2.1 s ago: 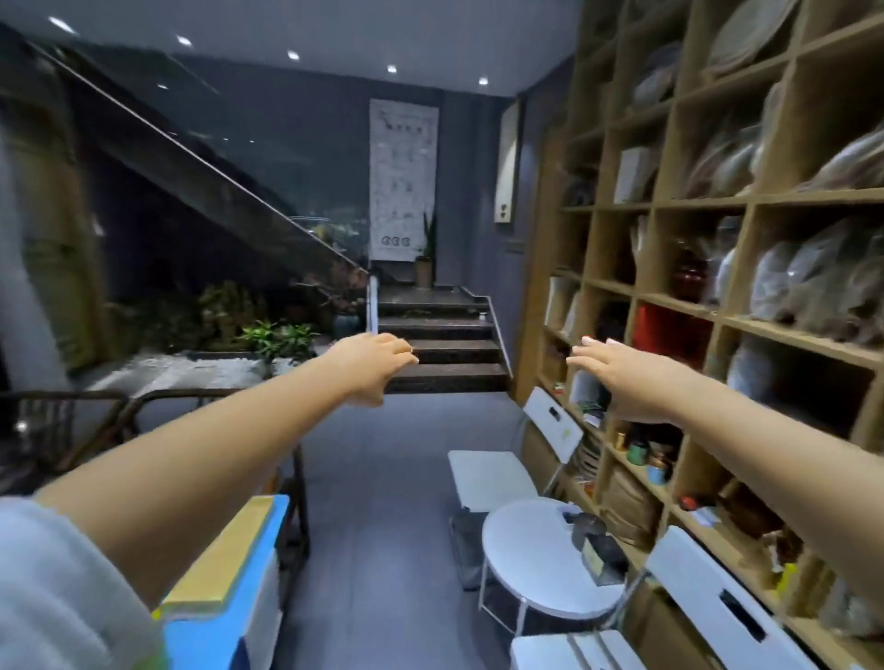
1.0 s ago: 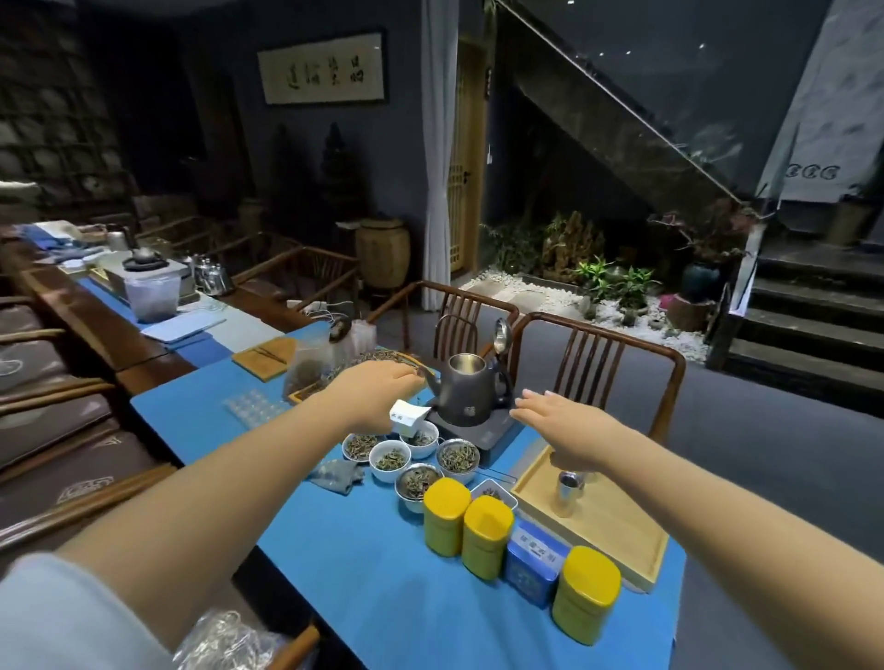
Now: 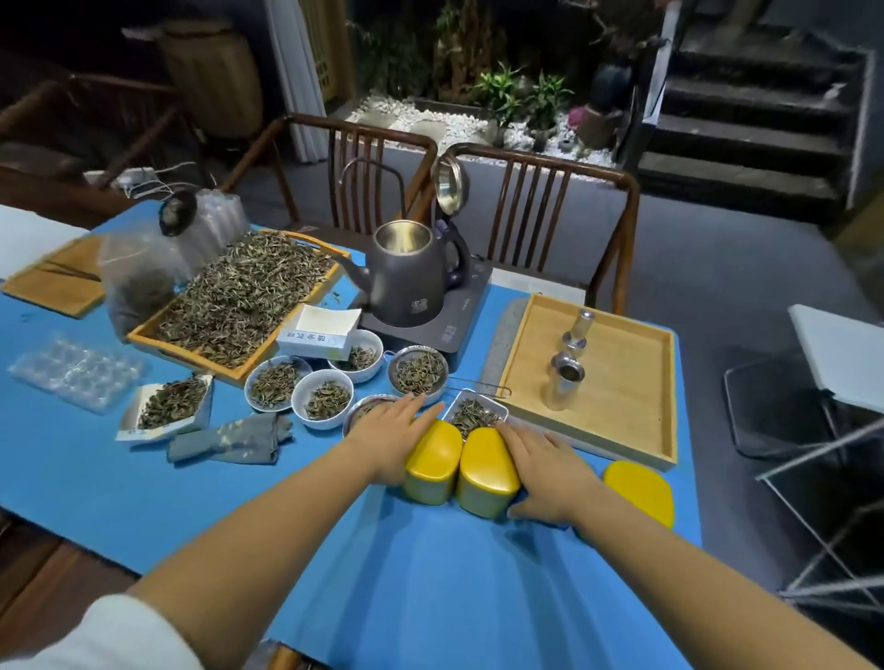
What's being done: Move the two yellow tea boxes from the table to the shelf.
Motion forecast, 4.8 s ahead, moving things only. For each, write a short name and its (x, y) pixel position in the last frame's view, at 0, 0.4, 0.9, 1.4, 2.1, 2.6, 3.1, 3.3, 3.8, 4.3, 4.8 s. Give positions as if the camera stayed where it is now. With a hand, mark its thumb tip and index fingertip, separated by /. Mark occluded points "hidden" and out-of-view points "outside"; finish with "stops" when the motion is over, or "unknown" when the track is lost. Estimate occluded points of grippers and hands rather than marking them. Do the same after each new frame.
yellow tea tin: (432, 463) (433, 462) (433, 466) (453, 416) outside hidden hidden hidden hidden hidden hidden
yellow tea tin: (488, 472) (484, 471) (487, 472) (517, 433) outside hidden hidden hidden hidden hidden hidden
left hand: (402, 466)/(441, 395) (414, 489)/(445, 409) (417, 496)/(446, 414) (434, 446)/(470, 353) outside unknown
right hand: (504, 510)/(496, 415) (485, 506)/(494, 415) (488, 506)/(495, 420) (521, 472)/(532, 371) outside unknown

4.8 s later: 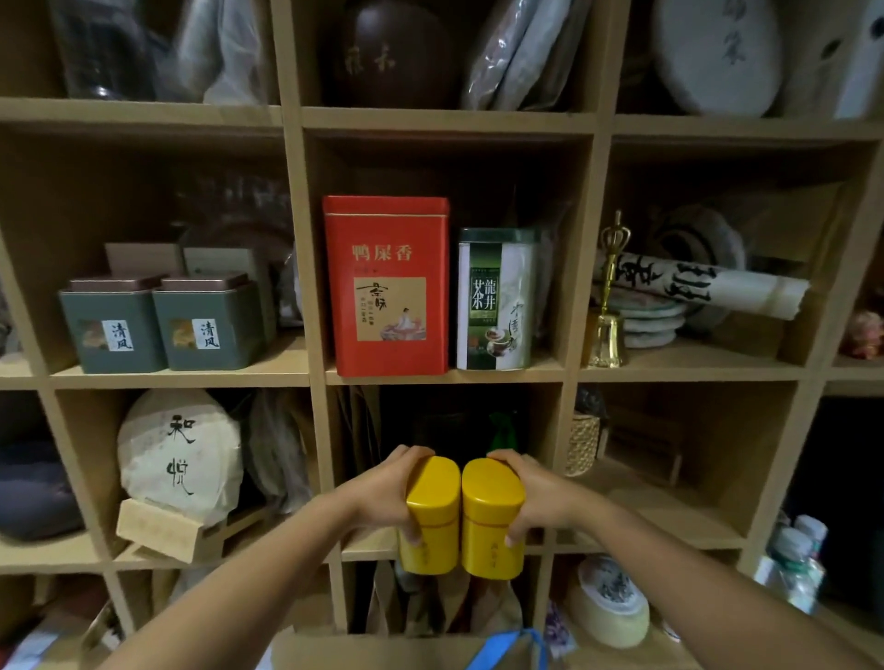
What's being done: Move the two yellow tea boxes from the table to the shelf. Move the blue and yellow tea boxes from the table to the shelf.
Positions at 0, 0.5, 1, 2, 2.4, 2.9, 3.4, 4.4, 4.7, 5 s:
yellow tea tin: (431, 515) (426, 505) (425, 501) stops
yellow tea tin: (493, 518) (481, 505) (479, 497) (478, 494) (481, 502) stops
left hand: (422, 534)/(433, 446) (416, 523)/(424, 444) (417, 515)/(431, 445) (415, 511)/(432, 442) (417, 510)/(440, 440) (352, 524)/(394, 465) outside unknown
right hand: (502, 541)/(487, 451) (492, 526)/(477, 446) (490, 513)/(473, 433) (490, 513)/(471, 434) (487, 513)/(468, 432) (463, 508)/(416, 446) outside unknown

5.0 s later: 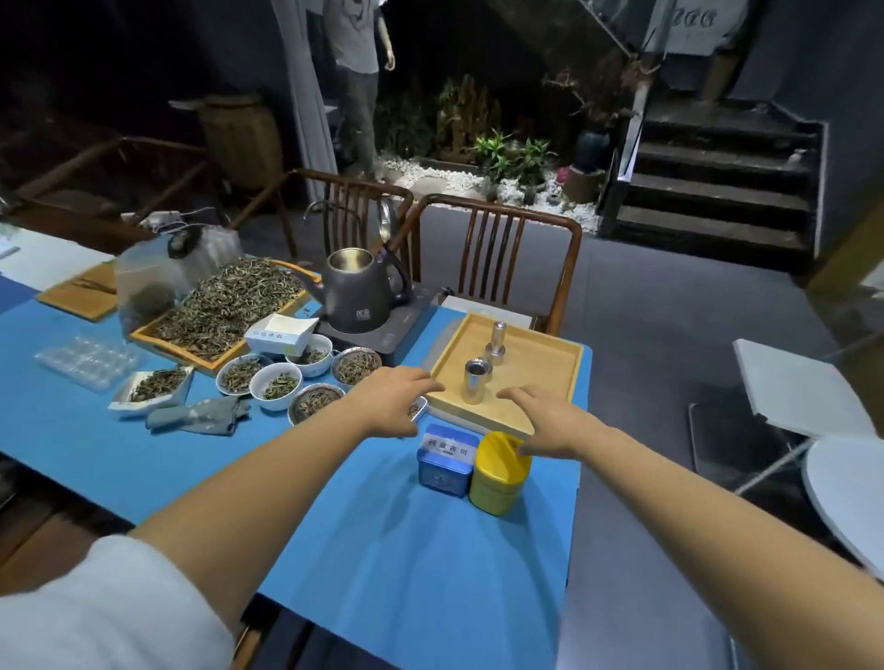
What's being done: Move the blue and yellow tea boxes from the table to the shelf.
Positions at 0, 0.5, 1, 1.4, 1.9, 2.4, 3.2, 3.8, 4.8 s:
blue tea tin: (447, 460) (447, 460) (451, 460) (451, 461) (457, 455) (558, 462) hidden hidden hidden
yellow tea tin: (499, 472) (499, 472) (493, 471) (492, 471) (506, 466) (622, 507) hidden hidden hidden
left hand: (416, 424)/(443, 380) (431, 460)/(457, 412) (429, 471)/(460, 416) (429, 469)/(456, 431) (433, 466)/(466, 422) (533, 465)/(576, 431) unknown
right hand: (518, 448)/(498, 389) (500, 489)/(508, 417) (495, 491)/(502, 421) (492, 495)/(502, 429) (503, 486)/(519, 426) (619, 535)/(654, 460) unknown

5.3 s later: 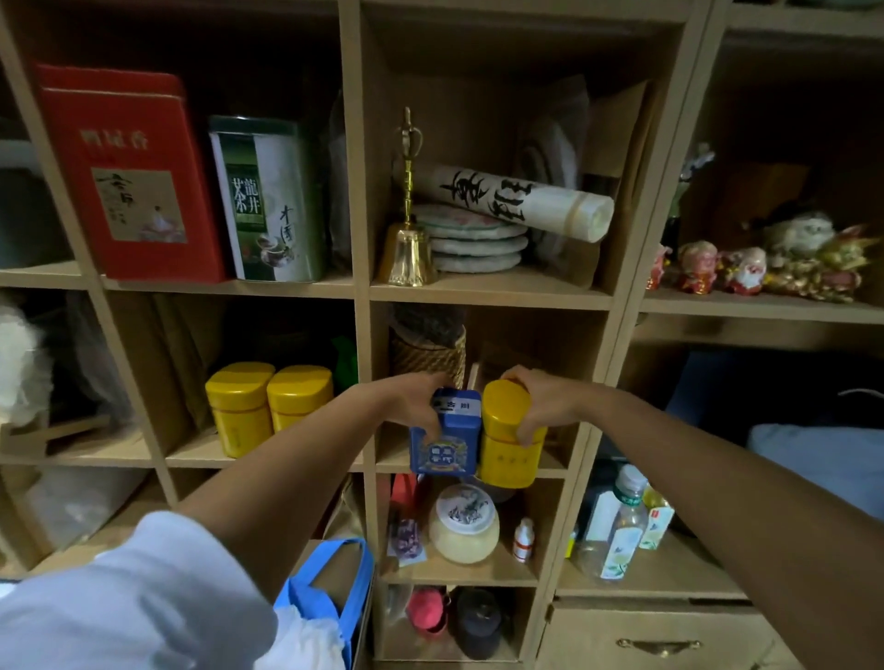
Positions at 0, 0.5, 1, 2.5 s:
yellow tea tin: (510, 434) (505, 423) stops
right hand: (515, 443)/(500, 376) (510, 431)/(496, 374) (508, 426)/(495, 369) (501, 417)/(495, 352)

